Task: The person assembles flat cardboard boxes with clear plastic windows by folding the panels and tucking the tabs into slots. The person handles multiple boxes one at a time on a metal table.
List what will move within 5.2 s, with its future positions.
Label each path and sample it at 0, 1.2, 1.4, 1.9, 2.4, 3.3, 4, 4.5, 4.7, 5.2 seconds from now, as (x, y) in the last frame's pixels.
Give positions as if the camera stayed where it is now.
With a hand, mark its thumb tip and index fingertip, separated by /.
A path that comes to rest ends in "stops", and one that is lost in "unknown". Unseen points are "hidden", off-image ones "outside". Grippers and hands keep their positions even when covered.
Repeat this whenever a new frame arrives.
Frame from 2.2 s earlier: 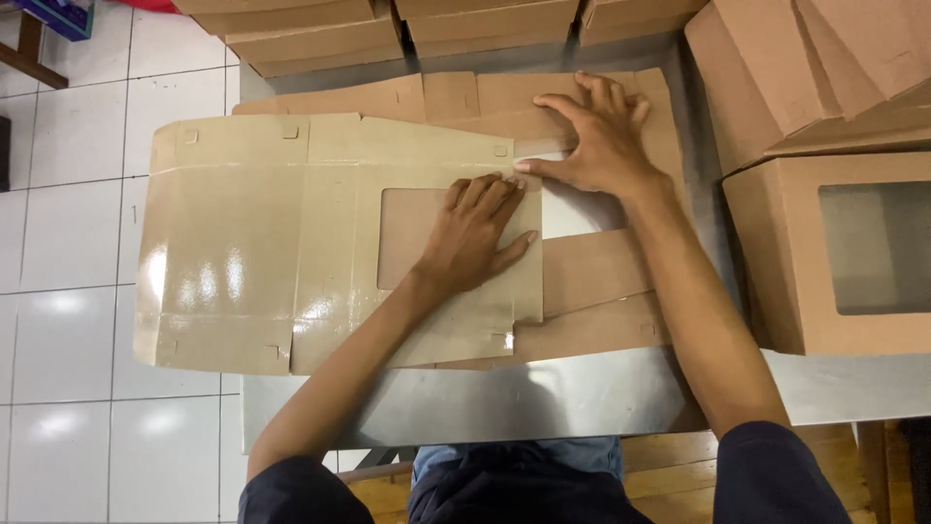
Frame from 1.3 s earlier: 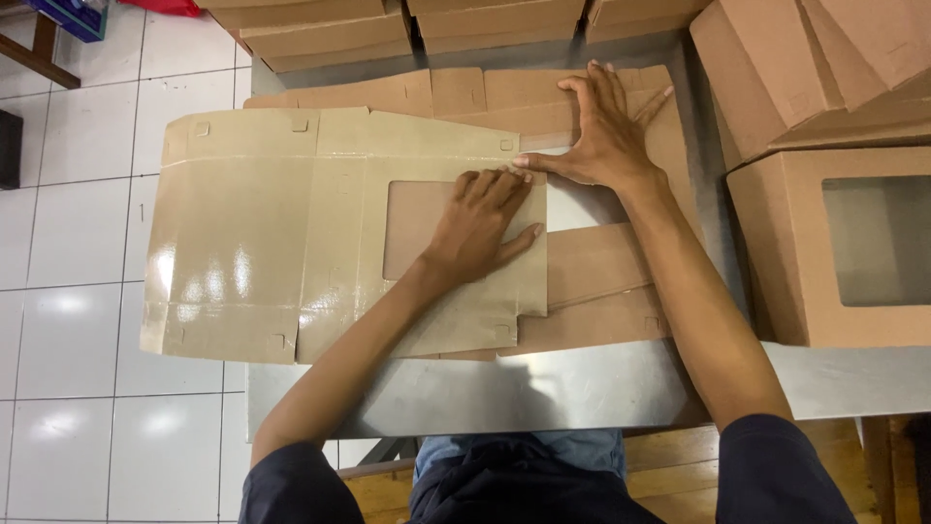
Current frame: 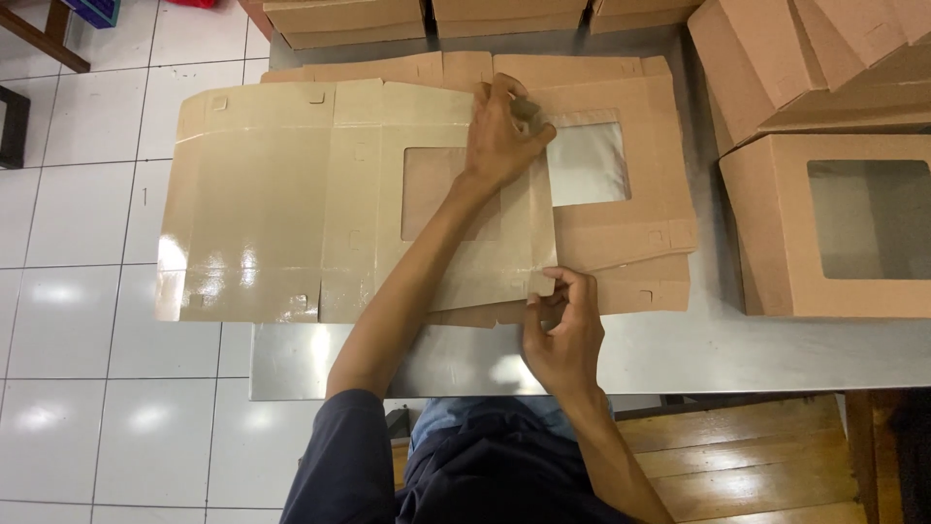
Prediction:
left hand: (551, 130)/(523, 99) (527, 193)/(517, 148) (528, 226)/(520, 148) (522, 253)/(520, 147) (523, 255)/(521, 148) (523, 252)/(520, 147) (520, 251)/(515, 146) (521, 251)/(518, 151) stops
right hand: (530, 297)/(541, 276) (520, 268)/(527, 250) (514, 266)/(541, 208) (499, 270)/(525, 188) (529, 270)/(527, 190) (533, 153)/(551, 102) (531, 126)/(552, 68) (514, 120)/(548, 65) (512, 118)/(554, 66) (495, 119)/(554, 57)

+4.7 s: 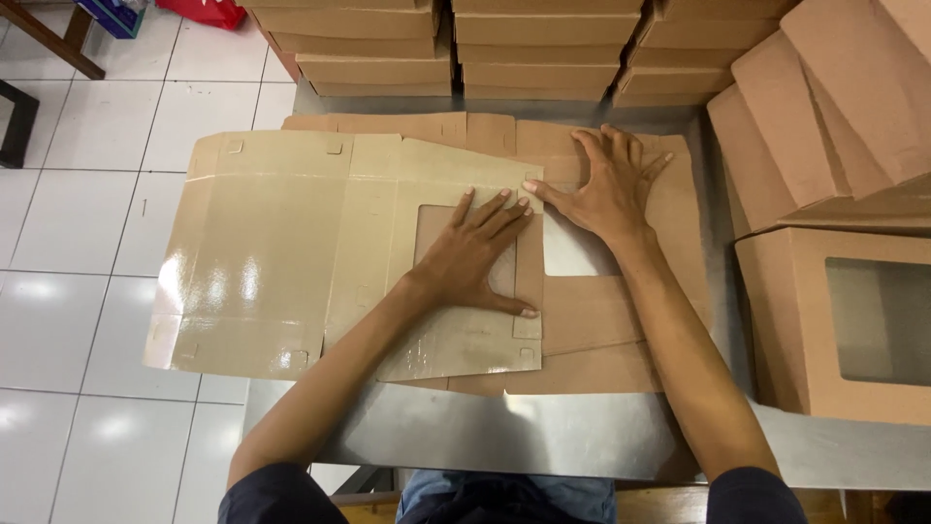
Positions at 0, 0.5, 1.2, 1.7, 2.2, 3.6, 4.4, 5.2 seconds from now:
flat cardboard box blank with clear window: (370, 252) (370, 251) (372, 251) (371, 257) (373, 261) (384, 252) (412, 261) (412, 257)
left hand: (532, 320)/(532, 219) (533, 321)/(534, 219) (533, 322)/(538, 220) (540, 319)/(529, 214) (592, 376)/(545, 303) (558, 325)/(543, 326) (607, 338)/(599, 332) (485, 362)/(507, 319)
right hand: (529, 186)/(573, 137) (513, 187)/(574, 130) (526, 191)/(575, 134) (559, 191)/(582, 152) (559, 174)/(577, 213) (586, 207)/(576, 202) (606, 236)/(591, 217) (592, 349)/(572, 316)

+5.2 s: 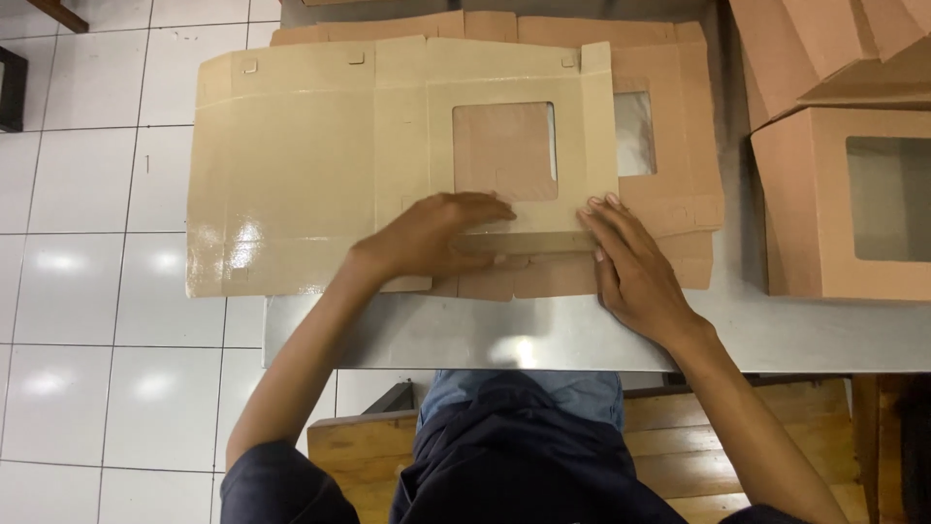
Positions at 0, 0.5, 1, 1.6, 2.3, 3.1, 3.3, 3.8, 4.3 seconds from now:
left hand: (492, 262)/(512, 220) (492, 203)/(499, 156) (493, 203)/(494, 136) stops
right hand: (599, 248)/(578, 216) (598, 251)/(587, 207) (493, 273)/(482, 236) (449, 269)/(426, 243) (593, 262)/(580, 233) (555, 231)/(590, 189) (515, 234)/(567, 130) (437, 228)/(491, 113) (533, 224)/(625, 117)

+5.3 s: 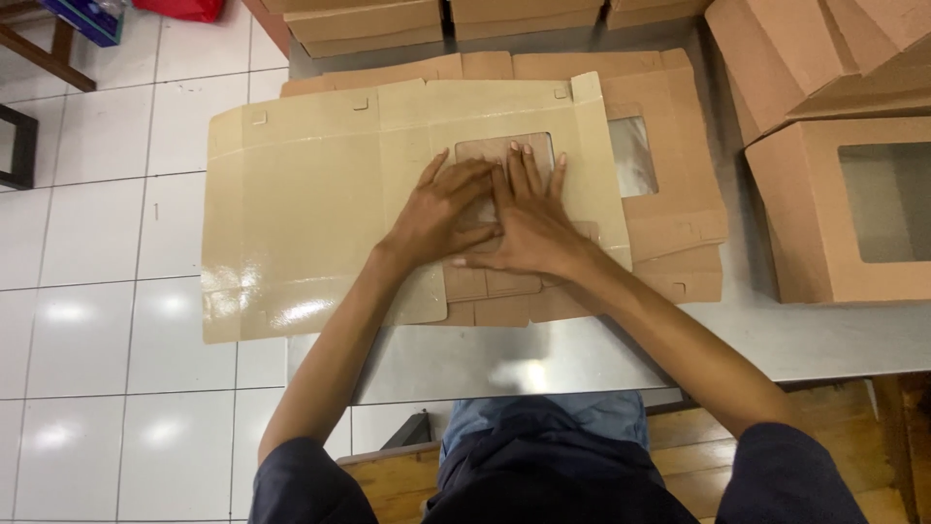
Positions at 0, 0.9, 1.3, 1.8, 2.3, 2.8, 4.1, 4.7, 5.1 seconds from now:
left hand: (498, 232)/(494, 193) (525, 311)/(509, 290) (555, 220)/(527, 182) (558, 202)/(523, 114) (559, 205)/(525, 142) (560, 200)/(525, 135) (558, 204)/(527, 145) (556, 206)/(526, 147) (560, 200)/(527, 138)
right hand: (454, 268)/(494, 167) (526, 129)/(529, 86) (525, 128)/(536, 91) (540, 142)/(546, 118) (572, 129)/(566, 115) (570, 118)/(576, 123) (505, 124)/(529, 117) (466, 135)/(495, 120) (556, 122)/(586, 93)

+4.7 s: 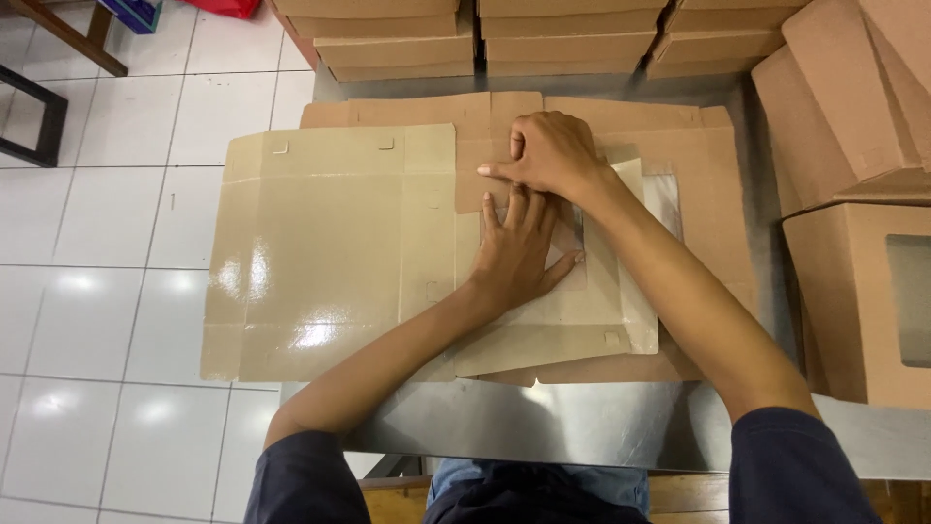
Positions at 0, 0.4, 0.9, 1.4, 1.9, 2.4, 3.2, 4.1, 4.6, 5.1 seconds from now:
flat cardboard box blank with clear window: (432, 247) (430, 242) (431, 244) (426, 239) (424, 238) (427, 236) (430, 239) (446, 242) (439, 214) (554, 243)
left hand: (577, 257)/(551, 193) (582, 252)/(554, 185) (580, 254)/(556, 186) (581, 254)/(552, 185) (581, 253)/(549, 193) (583, 256)/(553, 187) (583, 254)/(553, 187) (492, 148)/(479, 151) unknown
right hand: (490, 176)/(522, 164) (586, 171)/(621, 142) (592, 172)/(632, 140) (506, 170)/(541, 129) (482, 172)/(511, 135) (525, 168)/(560, 124) (557, 169)/(596, 119) (563, 362)/(552, 356) (554, 349)/(552, 336) (647, 188)/(631, 185)

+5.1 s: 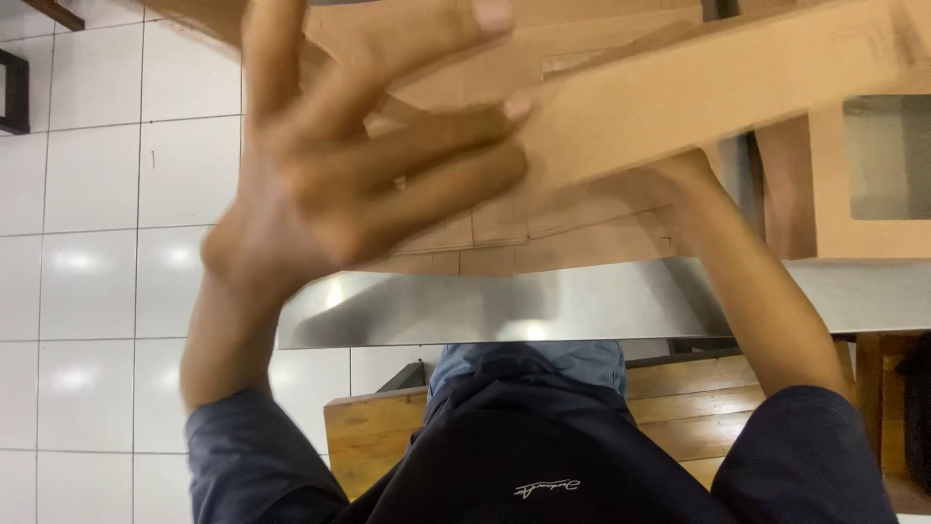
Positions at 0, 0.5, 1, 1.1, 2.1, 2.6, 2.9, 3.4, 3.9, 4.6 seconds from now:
flat cardboard box blank with clear window: (509, 102) (444, 174) (433, 179) (432, 178) stops
left hand: (524, 149)/(510, 162) (466, 266)/(490, 285) (489, 255)/(508, 250) (499, 258)/(505, 254) (511, 231)/(508, 170) (517, 231)/(514, 71) (514, 236)/(512, 91) (513, 235)/(508, 107) (514, 236)/(509, 109) (547, 217)/(507, 126)
right hand: (608, 62)/(592, 61) outside/(621, 0) (540, 93)/(563, 34) (534, 100)/(539, 43) (514, 105)/(519, 50) (518, 98)/(529, 73) (526, 113)/(530, 98) (530, 150)/(530, 128) (575, 267)/(574, 236) (608, 229)/(601, 220)

